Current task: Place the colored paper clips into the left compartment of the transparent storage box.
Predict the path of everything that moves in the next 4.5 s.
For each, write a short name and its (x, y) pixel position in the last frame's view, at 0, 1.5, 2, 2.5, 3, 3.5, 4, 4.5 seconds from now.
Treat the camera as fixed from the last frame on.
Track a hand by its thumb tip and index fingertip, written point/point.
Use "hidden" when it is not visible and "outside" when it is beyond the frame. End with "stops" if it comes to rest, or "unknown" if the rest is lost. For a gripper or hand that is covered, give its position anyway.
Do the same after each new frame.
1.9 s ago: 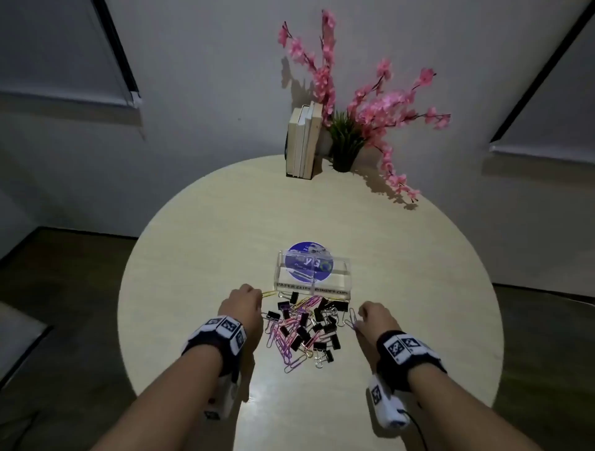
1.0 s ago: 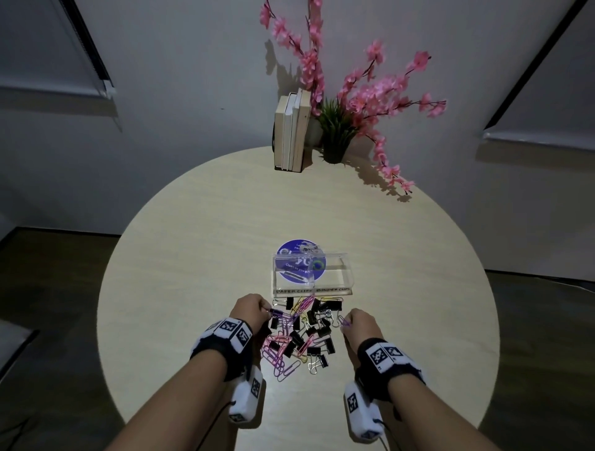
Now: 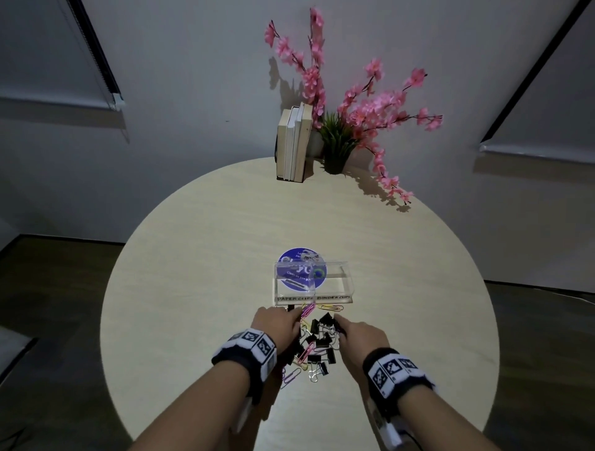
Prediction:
yellow paper clip: (331, 307) (314, 286) (305, 283) (297, 281) stops
left hand: (299, 317)/(302, 303) (275, 306)/(276, 309) (287, 268)/(294, 265) (306, 313)/(302, 310) (300, 313)/(299, 308) (298, 307)/(296, 306) (262, 348)/(270, 339) (266, 351)/(267, 342)
right hand: (343, 329)/(332, 309) (317, 285)/(317, 292) (315, 294)/(313, 297) (317, 318)/(318, 318) (320, 325)/(323, 317) (325, 308)/(323, 310) (300, 335)/(310, 341) (318, 346)/(311, 341)

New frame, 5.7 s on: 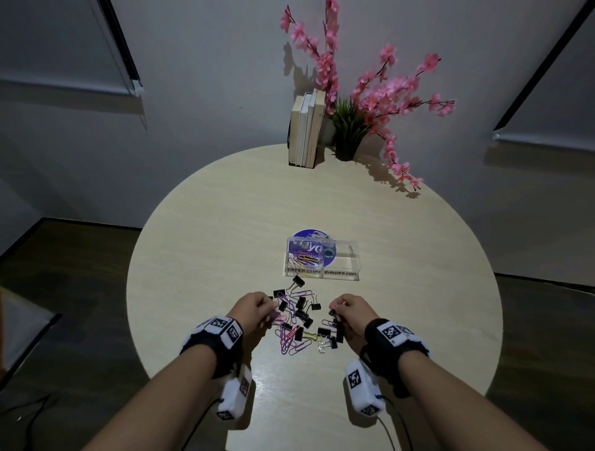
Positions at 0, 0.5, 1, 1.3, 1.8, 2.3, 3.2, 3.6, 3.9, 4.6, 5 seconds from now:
left hand: (277, 303)/(269, 314) (275, 295)/(264, 312) (267, 304)/(264, 317) (269, 302)/(262, 322) (273, 302)/(257, 315) (267, 303)/(259, 326) (268, 311)/(270, 299) (275, 310)/(270, 304) stops
right hand: (336, 307)/(332, 313) (337, 312)/(338, 309) (337, 310)/(336, 309) (339, 317)/(341, 311) (336, 311)/(339, 306) (317, 299)/(306, 286) (319, 294)/(323, 295) (325, 304)/(320, 304) (318, 315)/(319, 323) (320, 323)/(318, 317) (303, 342)/(308, 339)

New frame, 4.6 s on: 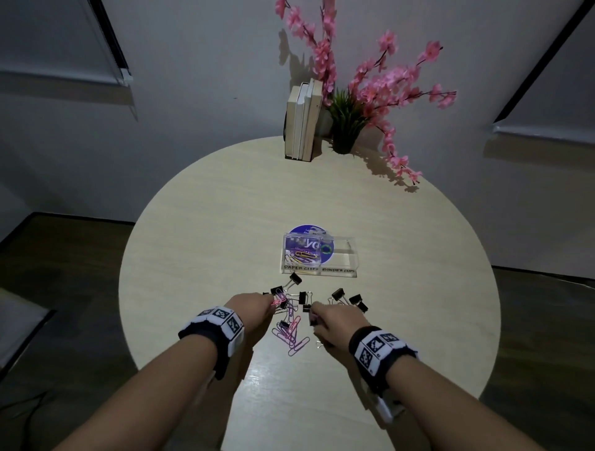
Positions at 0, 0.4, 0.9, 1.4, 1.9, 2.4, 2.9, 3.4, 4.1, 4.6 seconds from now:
bunch of colored paper clips: (290, 335) (290, 335) (290, 335) (289, 333) (297, 321) (317, 302) (329, 287) (311, 299) (323, 301) (329, 315)
left hand: (272, 302)/(265, 302) (272, 300)/(264, 304) (280, 308)/(259, 314) (281, 340)/(289, 320) (288, 319)/(287, 313) (279, 320)/(272, 312) (283, 292)/(285, 286) (268, 289)/(265, 286) (250, 307)/(251, 309) (263, 320)/(256, 315)
right hand: (318, 322)/(316, 316) (301, 341)/(306, 337) (309, 316)/(303, 314) (296, 326)/(298, 322) (306, 326)/(310, 321) (321, 303)/(313, 301) (319, 284)/(323, 292) (308, 302)/(308, 306) (319, 305)/(324, 305) (323, 321)/(326, 319)

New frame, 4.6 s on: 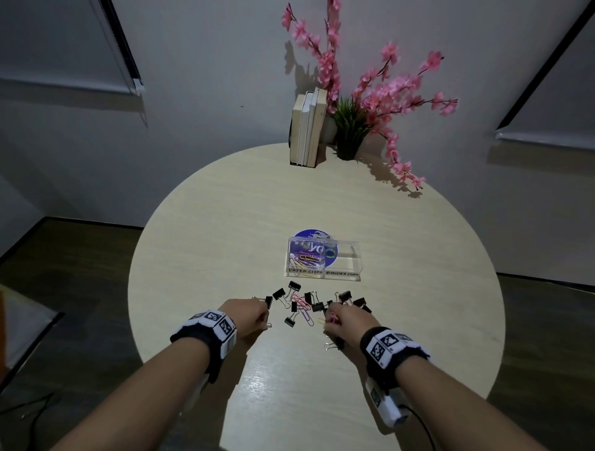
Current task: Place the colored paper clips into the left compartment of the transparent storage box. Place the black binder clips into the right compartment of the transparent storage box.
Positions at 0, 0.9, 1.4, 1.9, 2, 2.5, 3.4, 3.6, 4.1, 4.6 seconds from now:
bunch of colored paper clips: (333, 317) hidden hidden (307, 318) (304, 318) (309, 240) hidden hidden (307, 263) (307, 263)
left hand: (268, 322)/(261, 317) (305, 318)/(303, 312) (283, 294)/(275, 293) (291, 301)/(284, 298) (289, 302)/(282, 299) (276, 293)/(267, 299) (316, 253)/(314, 252) (322, 260)/(316, 256) (292, 274)/(287, 273) (287, 307)/(291, 295)
right hand: (326, 324)/(329, 322) (328, 318)/(330, 319) (309, 311)/(295, 301) (305, 318)/(312, 312) (307, 318)/(313, 314) (301, 239)/(303, 244) (366, 300)/(360, 291) (364, 324)/(366, 298) (345, 329)/(352, 304) (342, 331)/(346, 302)

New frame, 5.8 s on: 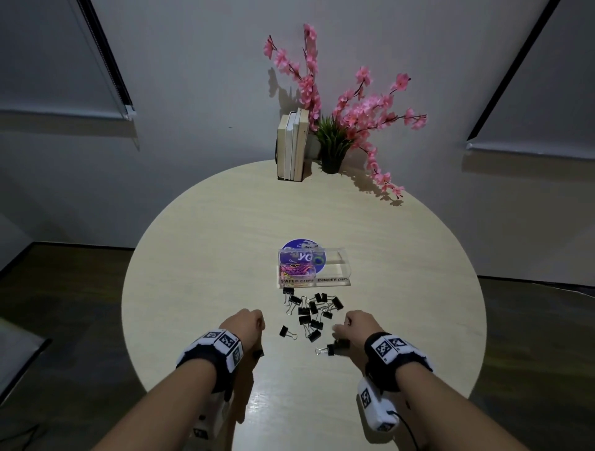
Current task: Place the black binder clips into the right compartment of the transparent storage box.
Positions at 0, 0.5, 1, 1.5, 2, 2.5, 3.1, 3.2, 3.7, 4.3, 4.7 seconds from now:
bunch of black binder clips: (314, 325) (314, 325) (314, 325) (314, 325) (322, 325) (318, 328) (346, 278) (340, 258) (331, 266) stops
bunch of black binder clips: (286, 332) (286, 332) (286, 332) (286, 332) (305, 337) (306, 335) (285, 300) (288, 279) (319, 248) (320, 261) (321, 269)
left hand: (256, 320)/(258, 323) (263, 347)/(253, 340) (269, 324)/(262, 326) (285, 334)/(283, 321) (303, 345)/(302, 327) (304, 337)/(301, 328) (284, 309)/(283, 304) (286, 290)/(287, 284) (315, 250)/(316, 247) (331, 266)/(341, 263) (309, 295)/(307, 295)
right hand: (337, 327)/(349, 331) (322, 347)/(341, 347) (339, 349)/(344, 355) (315, 360)/(319, 345) (330, 329)/(328, 323) (316, 335)/(324, 326) (348, 285)/(341, 286) (342, 262)/(339, 262) (340, 262)/(338, 268) (336, 308)/(332, 297) (347, 298)/(352, 297)

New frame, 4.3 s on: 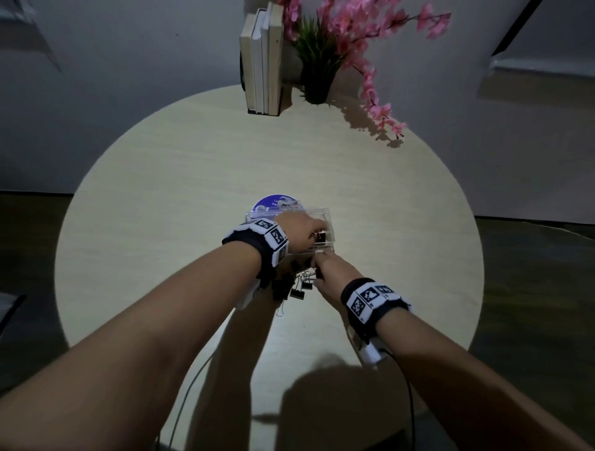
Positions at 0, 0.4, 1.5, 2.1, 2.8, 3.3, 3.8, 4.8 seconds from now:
bunch of black binder clips: (283, 290) (283, 290) (283, 290) (283, 290) (285, 302) (280, 304) (280, 297) (269, 281)
bunch of black binder clips: (302, 285) (302, 285) (302, 285) (302, 285) (296, 277) (301, 283) (309, 283) (290, 276)
left hand: (312, 232)/(325, 226) (284, 270)/(283, 267) (267, 284)/(268, 274) (261, 279)/(271, 276) (291, 319)/(291, 295) (279, 305)/(285, 294) (274, 281)/(264, 278) (269, 287)/(264, 274)
right hand: (318, 280)/(313, 266) (330, 269)/(335, 270) (332, 277)/(334, 278) (336, 288)/(324, 282) (298, 286)/(318, 292) (321, 279)/(321, 278) (302, 296)/(308, 278) (293, 285)/(292, 272)

